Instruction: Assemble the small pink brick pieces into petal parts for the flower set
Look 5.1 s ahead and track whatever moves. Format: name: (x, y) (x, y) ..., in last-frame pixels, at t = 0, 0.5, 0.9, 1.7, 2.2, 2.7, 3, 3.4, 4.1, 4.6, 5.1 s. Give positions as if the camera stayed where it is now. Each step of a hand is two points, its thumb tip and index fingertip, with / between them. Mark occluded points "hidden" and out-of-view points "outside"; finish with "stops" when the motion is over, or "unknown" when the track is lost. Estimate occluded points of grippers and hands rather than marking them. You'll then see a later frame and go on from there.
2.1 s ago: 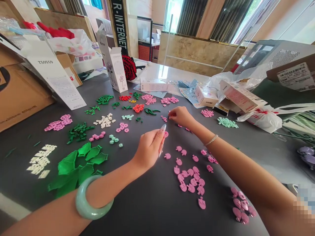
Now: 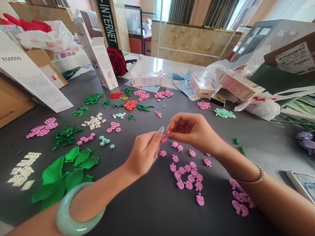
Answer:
pink petal brick: (164, 139) (164, 137) (164, 138) hidden hidden (166, 140) (165, 141) (164, 140) (163, 138) (168, 141) (185, 122)
left hand: (162, 131)/(154, 150) (162, 131)/(155, 149) (161, 131)/(156, 151) (163, 137)/(159, 154) (164, 139)/(159, 156) (163, 137)/(158, 154) (162, 136)/(159, 153) (163, 137)/(158, 154) (161, 134)/(155, 150) (163, 132)/(153, 149) (166, 134)/(158, 152)
right hand: (168, 138)/(170, 133) (167, 137)/(165, 135) (168, 138)/(164, 137) (167, 142)/(166, 140) (168, 144)/(167, 143) (167, 144)/(167, 140) (166, 144)/(166, 143) (166, 142)/(169, 147) (162, 142)/(164, 144) (171, 139)/(168, 143) (190, 133)/(185, 134)

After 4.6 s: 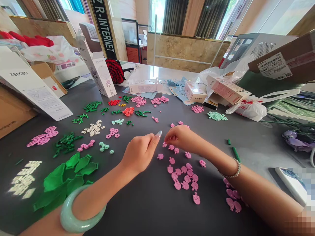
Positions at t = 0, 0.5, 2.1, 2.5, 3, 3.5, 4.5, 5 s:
pink petal brick: (165, 144) (179, 126) hidden hidden hidden hidden hidden hidden
pink petal brick: hidden hidden (144, 129) (143, 128) (143, 127) (144, 128) (152, 133) (158, 136)
left hand: (159, 136)/(151, 152) (162, 137)/(155, 155) (139, 125)/(150, 135) (141, 125)/(149, 122) (143, 125)/(148, 124) (145, 126)/(149, 128) (157, 133)/(158, 134) (163, 136)/(163, 144)
right hand: (168, 142)/(165, 146) (185, 136)/(180, 137) (159, 122)/(157, 123) (159, 124)/(158, 126) (160, 125)/(156, 125) (161, 126)/(159, 128) (178, 140)/(174, 142) (178, 140)/(171, 141)

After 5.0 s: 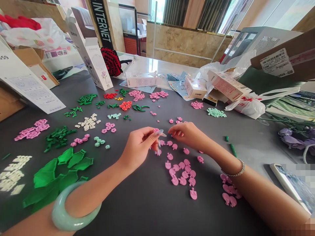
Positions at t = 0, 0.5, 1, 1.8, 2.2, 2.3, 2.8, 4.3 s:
pink petal brick: (157, 131) (163, 138) (166, 141) (167, 146) (168, 147) (167, 147) (168, 148) (162, 141)
left hand: (161, 131)/(161, 140) (166, 139)/(162, 150) (169, 142)/(164, 152) (166, 147)/(164, 155) (166, 147)/(165, 155) (166, 147)/(166, 155) (167, 149)/(166, 156) (158, 136)/(155, 155)
right hand: (177, 135)/(169, 137) (178, 135)/(172, 139) (170, 142)/(171, 139) (171, 143)/(168, 150) (173, 144)/(170, 150) (173, 144)/(170, 151) (173, 144)/(170, 152) (174, 136)/(172, 139)

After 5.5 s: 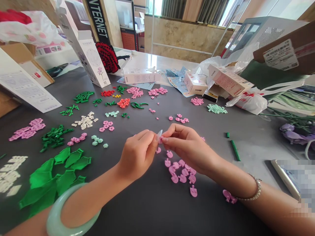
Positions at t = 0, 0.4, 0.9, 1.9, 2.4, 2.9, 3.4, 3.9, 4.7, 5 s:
pink petal brick: (160, 140) (161, 140) (161, 141) (161, 143) (168, 137) (174, 136) stops
left hand: (155, 136)/(151, 154) (154, 137)/(152, 153) (155, 138)/(153, 154) (154, 137)/(154, 155) (158, 134)/(157, 151) (165, 143)/(159, 160) (171, 155)/(160, 166) (172, 157)/(160, 167) (171, 155)/(161, 167) (171, 153)/(160, 169)
right hand: (161, 140)/(167, 141) (160, 140)/(166, 141) (159, 140)/(161, 142) (160, 146)/(166, 147) (169, 142)/(173, 140) (176, 135)/(174, 135) (157, 120)/(154, 121) (154, 112)/(152, 113) (191, 126)/(192, 128) (203, 139)/(203, 141)

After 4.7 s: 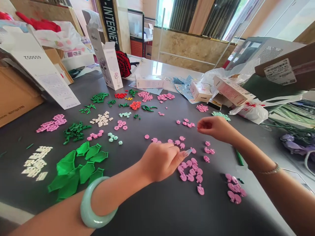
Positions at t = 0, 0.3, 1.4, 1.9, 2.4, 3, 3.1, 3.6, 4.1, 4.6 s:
pink petal brick: (207, 143) (208, 143) (181, 133) (176, 138) (178, 139) (179, 138) (179, 138) (182, 140) (183, 142) (184, 144)
left hand: (185, 152)/(174, 163) (184, 151)/(173, 165) (183, 140)/(175, 149) (174, 134)/(171, 148) (176, 135)/(171, 152) (180, 140)/(177, 146) (179, 140)/(177, 146) (180, 142)/(177, 148) (180, 144)/(179, 149) (181, 145)/(180, 151)
right hand: (199, 130)/(200, 131) (210, 142)/(209, 144) (181, 134)/(185, 133) (176, 140)/(179, 139) (178, 138)/(179, 139) (180, 137)/(181, 139) (181, 138)/(181, 139) (183, 142)/(183, 141) (183, 143)/(181, 144) (183, 144)/(183, 145)

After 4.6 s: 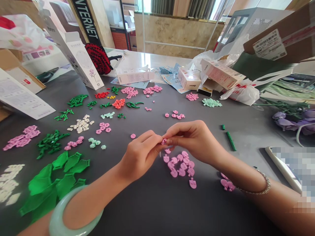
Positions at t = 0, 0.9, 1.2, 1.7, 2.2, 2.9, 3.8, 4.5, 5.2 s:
pink petal brick: (164, 142) (165, 142) (162, 139) (159, 140) (162, 144) (162, 144) (164, 149) (165, 151) (164, 147)
left hand: (163, 143)/(163, 150) (165, 145)/(162, 152) (160, 142)/(160, 146) (154, 137)/(156, 154) (157, 140)/(157, 158) (159, 139)/(158, 159) (162, 142)/(160, 161) (164, 146)/(158, 162) (159, 143)/(157, 159)
right hand: (163, 142)/(164, 143) (163, 147)/(167, 143) (163, 142)/(164, 141) (169, 139)/(170, 135) (167, 141)/(164, 140) (170, 143)/(168, 141) (167, 147)/(164, 149) (169, 150)/(171, 158) (166, 149)/(167, 153)

